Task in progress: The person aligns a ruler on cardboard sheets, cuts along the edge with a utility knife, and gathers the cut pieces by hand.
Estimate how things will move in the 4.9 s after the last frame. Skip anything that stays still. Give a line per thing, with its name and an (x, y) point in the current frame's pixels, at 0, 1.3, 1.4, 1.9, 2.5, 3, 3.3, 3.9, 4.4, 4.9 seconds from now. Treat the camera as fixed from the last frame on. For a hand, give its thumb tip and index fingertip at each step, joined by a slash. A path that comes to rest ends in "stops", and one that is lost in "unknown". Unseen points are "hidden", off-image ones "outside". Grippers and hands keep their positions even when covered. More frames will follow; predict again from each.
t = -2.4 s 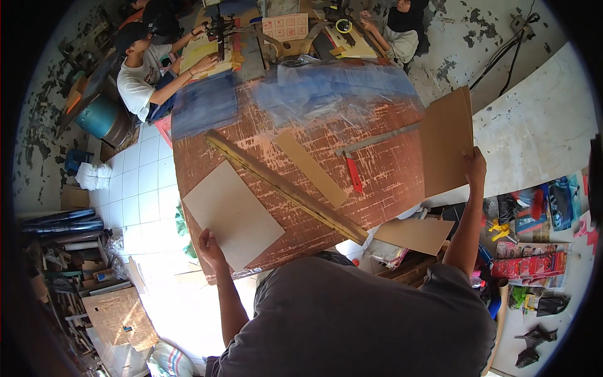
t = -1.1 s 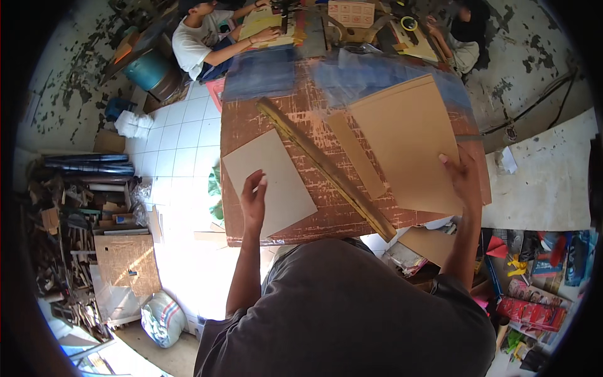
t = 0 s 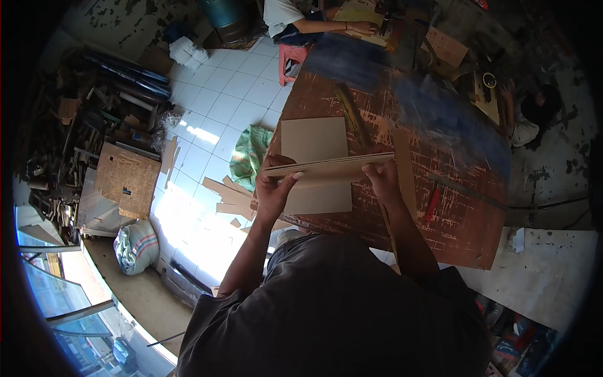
stack of brown cardboard sheets: (328, 170) (206, 310) (220, 324) (229, 313) (225, 306) hidden hidden hidden hidden hidden
left hand: (298, 172)/(287, 171) (208, 328)/(214, 324) (220, 343)/(225, 339) (228, 280)/(223, 287) (276, 185)/(273, 178) (301, 187)/(296, 179) stops
right hand: (362, 166)/(364, 156) (265, 198)/(264, 197) (269, 199)/(268, 199) (304, 197)/(304, 197) (358, 190)/(357, 189) (349, 201)/(353, 198) (349, 199)/(353, 196) (431, 325)/(334, 323) (334, 268)/(325, 258) (418, 299)/(404, 289)

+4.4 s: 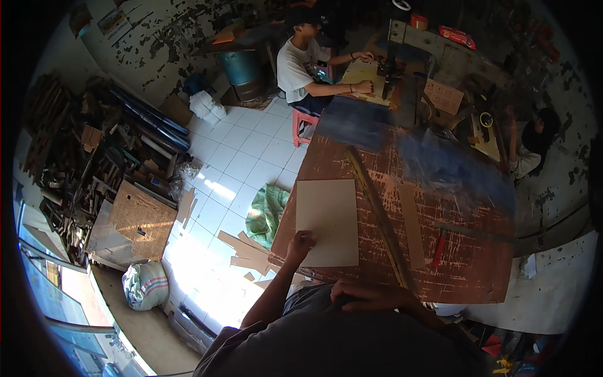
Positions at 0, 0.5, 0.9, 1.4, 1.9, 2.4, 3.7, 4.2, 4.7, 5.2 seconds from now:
grey rectangular cardboard sheet: (327, 222) (327, 222) (327, 222) (327, 224) (329, 230) (332, 207) (341, 237) (345, 225) (336, 226) (302, 218)
left hand: (314, 237)/(310, 233) (313, 240)/(311, 235) (306, 232)/(304, 227) (298, 234)/(291, 227) (296, 234)/(299, 233) (299, 224)/(299, 221) (307, 244)/(307, 237) (312, 231)/(312, 226) (302, 232)/(303, 226) (273, 230)/(277, 228)
right hand: (345, 310)/(337, 301) (423, 330)/(409, 322) (368, 257)/(370, 251) (355, 247)/(361, 240) (354, 252)/(358, 251) (365, 240)/(373, 241) (379, 240)/(378, 238) (376, 234)/(374, 228) (366, 237)/(368, 231) (390, 260)/(404, 250)

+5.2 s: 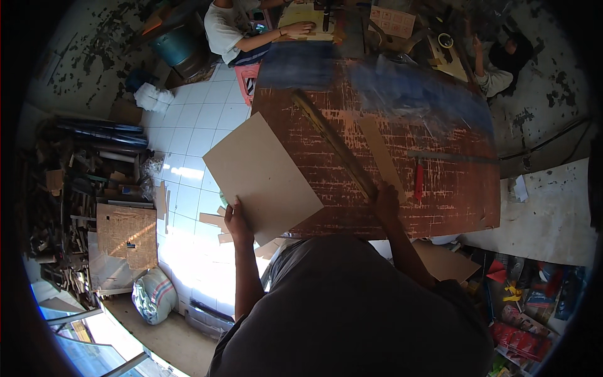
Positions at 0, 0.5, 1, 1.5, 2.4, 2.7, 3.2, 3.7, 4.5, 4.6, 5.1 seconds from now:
grey rectangular cardboard sheet: (262, 178) (276, 173) (290, 187) (288, 188) (282, 188) (288, 183) (302, 176) stops
long wooden straightedge: (347, 158) (344, 159) (348, 160) (361, 158) (356, 166) stops
narrow brown cardboard strip: (383, 158) (383, 158) (383, 158) (383, 158) (380, 157) (379, 154) (365, 154) (355, 182) (263, 217) (243, 228) (198, 265)
left hand: (236, 200)/(241, 196) (250, 193)/(254, 188) (271, 203)/(273, 201) (266, 201)/(270, 202) (261, 202)/(264, 202) (269, 198)/(267, 199) (287, 205)/(279, 198) (341, 202)/(348, 199) (268, 217)/(266, 213) (249, 228)/(249, 224) (199, 267)/(203, 264)
right hand: (368, 199)/(380, 186) (365, 195)/(380, 185) (367, 201)/(377, 189) (389, 183)/(393, 188) (387, 191)/(393, 186) (386, 184)/(396, 175) (389, 185)/(389, 178) (380, 198)/(379, 192) (369, 209)/(367, 206) (367, 208)/(365, 206) (345, 205)/(342, 204)

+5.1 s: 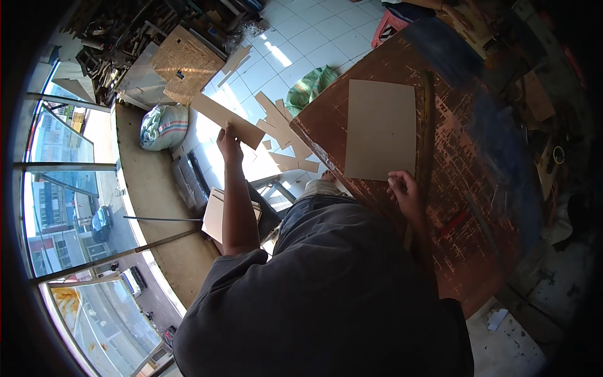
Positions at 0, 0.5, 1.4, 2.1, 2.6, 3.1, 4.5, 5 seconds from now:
long wooden straightedge: (425, 151) (425, 151) (425, 151) (419, 182) stops
narrow brown cardboard strip: (228, 121) (243, 133) hidden hidden hidden hidden hidden hidden
long brown cardboard sheet: (400, 307) (400, 307) (400, 307) (400, 307) (400, 307) (400, 307) (444, 357) (467, 317)
left hand: (227, 122)/(233, 124) (273, 128)/(272, 125) (354, 127)/(357, 126) (357, 132)/(356, 126) (360, 144)/(358, 133) (353, 138)/(353, 129) (361, 134)/(357, 127) (423, 208)/(421, 210)
right hand: (391, 181)/(390, 178) (379, 170)/(380, 167) (369, 197)/(377, 192) (406, 231)/(419, 230) (396, 248)/(416, 243) (431, 273)/(436, 274) outside unknown

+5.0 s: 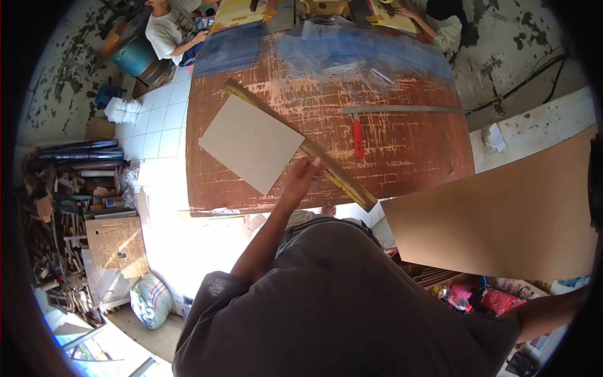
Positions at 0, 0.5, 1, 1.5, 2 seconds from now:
grey rectangular cardboard sheet: (251, 143) (251, 143) (251, 143) (280, 161) (286, 158)
long brown cardboard sheet: (451, 177) (385, 118) (258, 133) (240, 148) (243, 141)
left hand: (316, 160)/(322, 163) (250, 170)/(278, 166) (181, 203)/(190, 205) (176, 207)/(184, 208) (178, 202)/(184, 202)

